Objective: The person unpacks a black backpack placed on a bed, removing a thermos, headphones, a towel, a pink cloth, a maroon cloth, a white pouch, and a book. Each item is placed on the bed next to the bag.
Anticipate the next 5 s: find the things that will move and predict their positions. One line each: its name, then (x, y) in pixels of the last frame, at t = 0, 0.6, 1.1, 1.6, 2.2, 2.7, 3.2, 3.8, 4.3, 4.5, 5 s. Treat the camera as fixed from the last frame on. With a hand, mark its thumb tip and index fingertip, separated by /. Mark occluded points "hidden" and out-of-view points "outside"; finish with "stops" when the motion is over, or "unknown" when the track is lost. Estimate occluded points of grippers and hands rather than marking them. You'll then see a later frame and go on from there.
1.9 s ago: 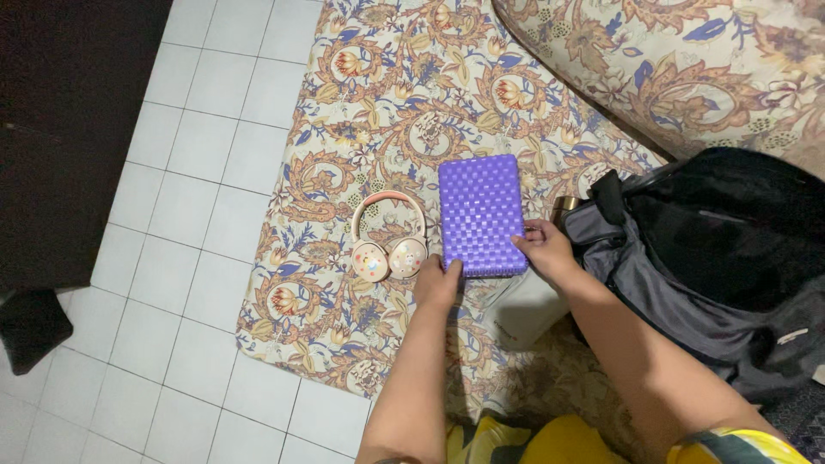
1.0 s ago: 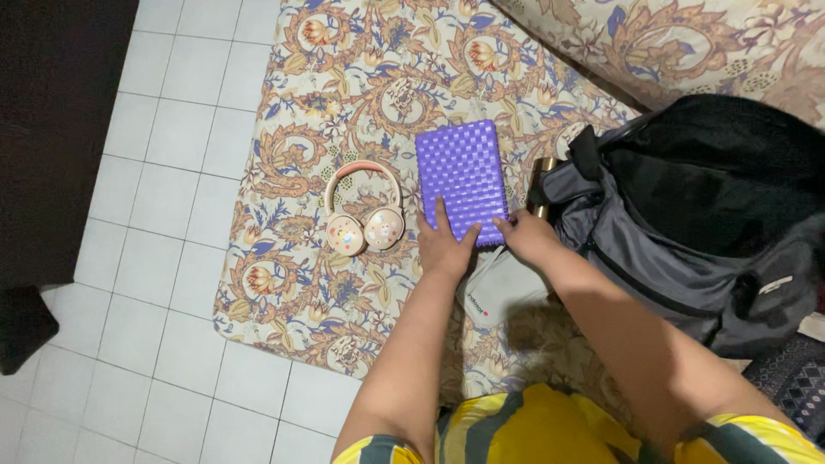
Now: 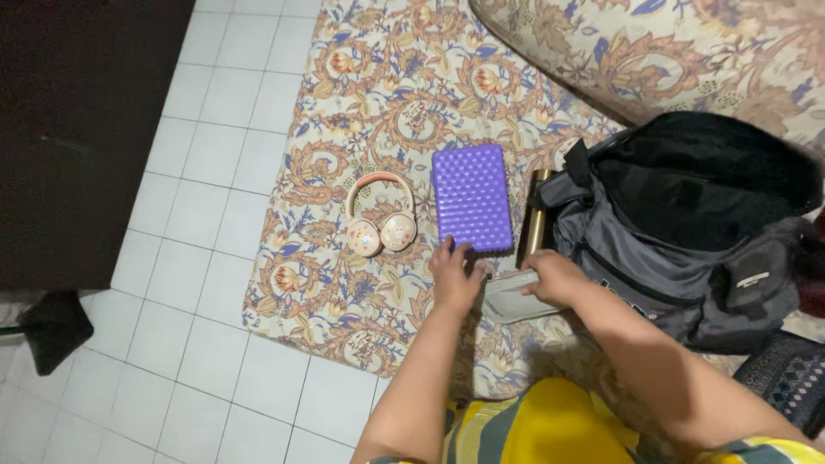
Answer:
light grey zip pouch: (522, 296) (537, 194) (550, 189) (543, 168) (558, 170) (555, 178) (563, 146) (560, 161) (590, 214) (598, 218) (576, 196)
left hand: (480, 268)/(465, 246) (527, 174)/(548, 174) (541, 168)/(560, 169) (541, 150)/(553, 142) (554, 167)/(566, 157) (553, 165)/(560, 158) (527, 123)/(589, 120) (578, 138)/(579, 139) (601, 239)/(611, 170) (611, 242)/(615, 174) (584, 163)/(593, 183)
right hand: (524, 292)/(525, 271) (593, 182)/(590, 182) (611, 203)/(615, 192) (611, 202)/(613, 196) (627, 202)/(640, 162) (640, 202)/(640, 194) (639, 187)/(626, 186) (645, 179)/(630, 168) (663, 145)/(650, 150) (675, 142)/(668, 145) (615, 199)/(603, 196)

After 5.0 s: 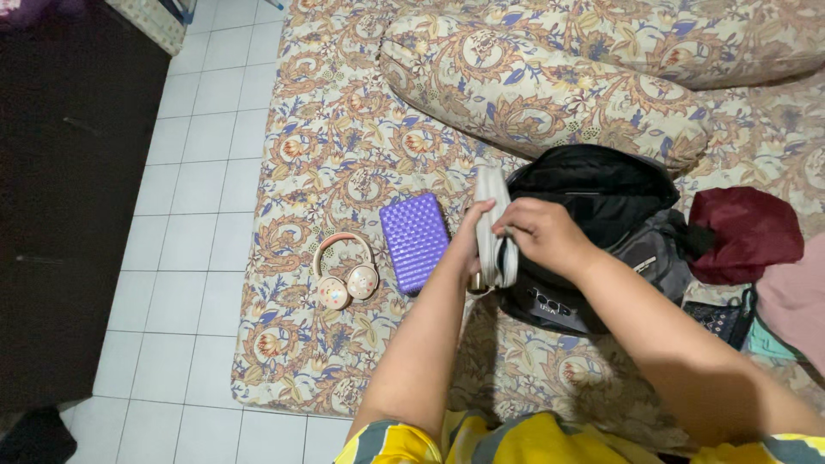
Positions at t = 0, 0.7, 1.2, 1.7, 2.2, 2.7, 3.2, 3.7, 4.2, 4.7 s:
light grey zip pouch: (495, 228) (479, 234) (471, 244) (474, 245) (499, 221) (503, 229) (535, 241) (514, 278) (500, 259) (509, 265)
left hand: (493, 202)/(506, 215) (477, 199)/(494, 212) (447, 201)/(477, 210) (454, 203)/(478, 210) (458, 198)/(497, 196) (480, 201)/(481, 210) (522, 212)/(539, 221) (509, 248)/(527, 265) (485, 220)/(478, 219) (475, 245)/(491, 240)
right hand: (509, 229)/(499, 228) (508, 265)/(494, 263) (498, 311)/(495, 293) (522, 291)/(510, 288) (555, 259)/(550, 264) (556, 242)/(583, 264) (579, 198)/(614, 211) (554, 210)/(584, 209) (501, 238)/(498, 217) (524, 229)/(513, 203)

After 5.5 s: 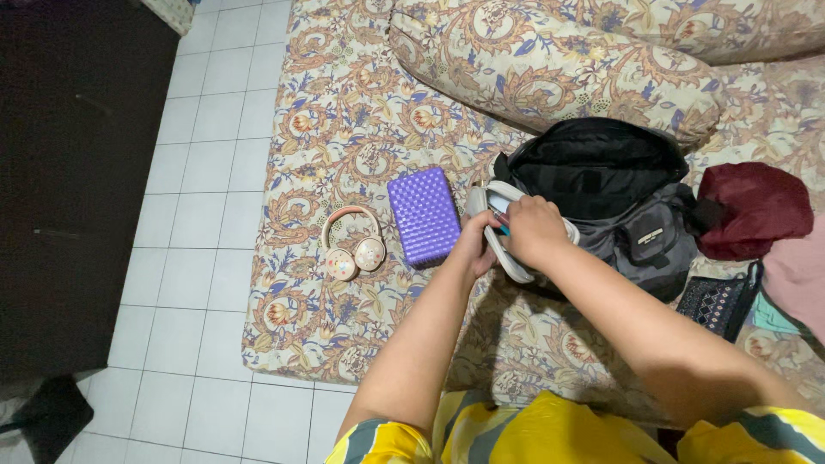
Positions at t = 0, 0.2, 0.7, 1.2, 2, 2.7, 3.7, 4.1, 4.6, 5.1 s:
light grey zip pouch: (505, 229) (503, 234) (494, 257) (485, 295) (467, 291) stops
teal tube: (501, 229) (500, 237) (495, 243) (484, 260) (566, 246) (679, 287) (682, 294) (680, 296) (673, 290) (664, 289)
lip gloss with gold cap: (500, 218) (498, 226) (505, 247) (504, 263) (595, 261) (741, 309) (717, 299) (712, 299) (692, 305) (690, 322)
black patterned zip pouch: (715, 305) (715, 305) (715, 305) (715, 305) (715, 305) (744, 333) (740, 339) (738, 345) (732, 345) (725, 343)
left hand: (495, 222)/(493, 213) (495, 226)/(501, 224) (495, 251)/(460, 242) (477, 272)/(432, 280) (575, 249)/(572, 256) (699, 309)/(691, 307) (702, 317)/(694, 316) (699, 317)/(691, 317) (697, 314)/(686, 312) (684, 310)/(679, 308)
right hand: (504, 240)/(516, 217) (502, 248)/(513, 224) (503, 255)/(511, 252) (489, 268)/(500, 270) (579, 261)/(579, 271) (728, 302)/(735, 307) (730, 310)/(728, 302) (726, 309)/(722, 304) (699, 318)/(704, 315) (688, 336)/(691, 344)

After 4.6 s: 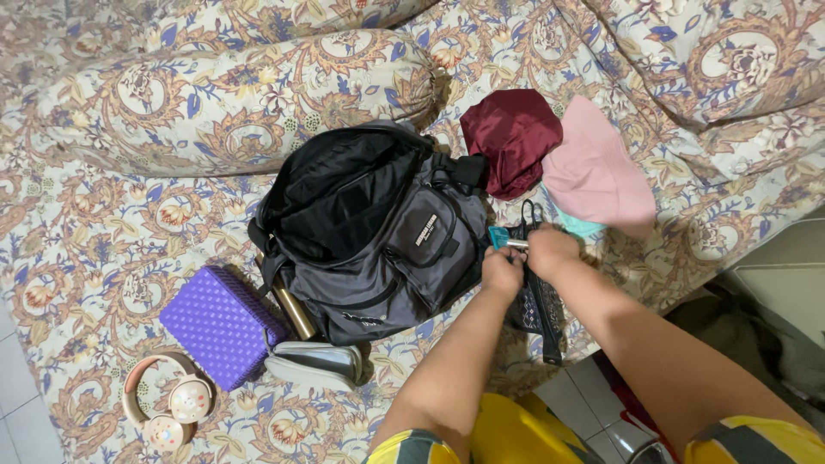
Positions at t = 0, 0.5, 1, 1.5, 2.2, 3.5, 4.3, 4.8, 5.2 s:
light grey zip pouch: (314, 365) (314, 365) (314, 365) (314, 365) (314, 365) (314, 365) (314, 365) (302, 354) (325, 356)
teal tube: (499, 238) (492, 242) (486, 240) (484, 240) (538, 237) (540, 266) hidden hidden hidden
lip gloss with gold cap: (520, 244) (526, 260) (541, 236) (542, 231) hidden hidden hidden hidden hidden
black patterned zip pouch: (538, 294) (533, 295) (527, 282) (527, 272) (539, 288) (534, 271) (514, 268) (438, 307) (438, 307)
left hand: (525, 252)/(517, 254) (514, 254)/(511, 253) (508, 265)/(496, 263) (507, 264)/(494, 261) (536, 248)/(544, 243) (556, 327)/(541, 329) (550, 328)/(538, 318) (393, 348)/(389, 349) (310, 372)/(307, 370)
right hand: (530, 253)/(534, 246) (529, 276)/(537, 280) (557, 253)/(557, 250) (537, 243)/(533, 244) (539, 225)/(537, 222) (549, 304)/(550, 293) (544, 223)/(549, 210) (361, 299)/(364, 284) (321, 363)/(311, 319)

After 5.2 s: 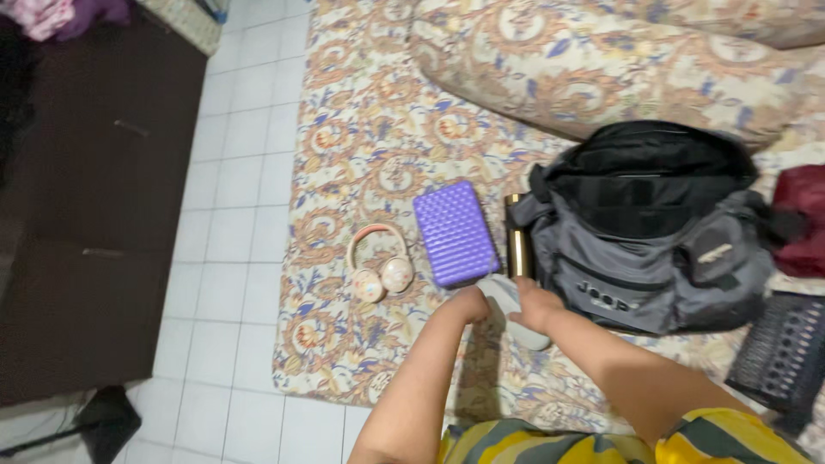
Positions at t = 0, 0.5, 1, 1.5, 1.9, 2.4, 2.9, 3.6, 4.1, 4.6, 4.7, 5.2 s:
light grey zip pouch: (513, 313) (514, 321) (493, 269) (489, 268) (464, 231) (458, 226) (455, 222) (442, 242) (430, 300) stops
black and grey backpack: (644, 229) (644, 229) (644, 229) (644, 229) (644, 229) (644, 229) (644, 229) (644, 229) (645, 225) (648, 232) (648, 237) (651, 245)
left hand: (486, 317)/(480, 314) (487, 307)/(471, 308) (483, 246)/(484, 247) (478, 246)/(488, 249) (446, 208)/(471, 208) (438, 200)/(454, 207) (451, 200)/(471, 200) (436, 224)/(434, 224) (433, 292)/(397, 284) (621, 262)/(618, 248) (607, 281)/(608, 275) (582, 303)/(569, 300)
right hand: (508, 316)/(515, 276) (514, 312)/(514, 292) (506, 234)/(510, 233) (506, 215)/(510, 212) (506, 217)/(508, 215) (509, 230)/(513, 226) (487, 213)/(490, 207) (490, 247)/(494, 240) (592, 230)/(594, 221) (637, 309)/(643, 291) (642, 321)/(644, 306) (628, 288)/(635, 268)

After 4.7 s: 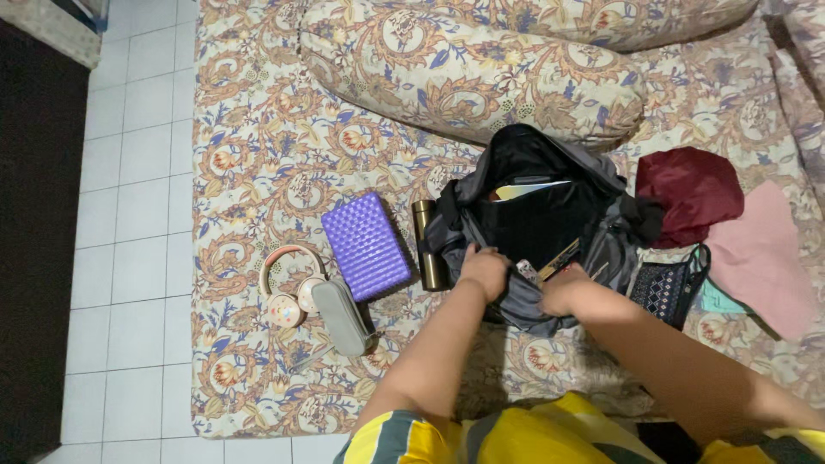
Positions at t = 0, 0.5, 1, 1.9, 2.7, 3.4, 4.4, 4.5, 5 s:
small pink leaf-print pouch: (527, 271) (527, 271) (515, 283) (419, 263) (388, 318) stops
folded wooden hand fan: (558, 260) (558, 260) (558, 260) (558, 260) (558, 260) (558, 260) (525, 269) (518, 255) (424, 199)
left hand: (509, 274)/(510, 268) (491, 297)/(481, 295) (495, 295)/(487, 294) (420, 270)/(417, 265) (437, 261)/(433, 250) (512, 300)/(514, 298) (516, 310)/(518, 302) (515, 303)/(515, 297) (479, 230)/(466, 216)
right hand: (541, 306)/(544, 291) (528, 277)/(533, 258) (520, 280)/(523, 278) (443, 244)/(446, 253) (548, 238)/(557, 240) (561, 267)/(547, 247) (569, 269)/(550, 257) (562, 268)/(554, 255) (476, 237)/(474, 223)

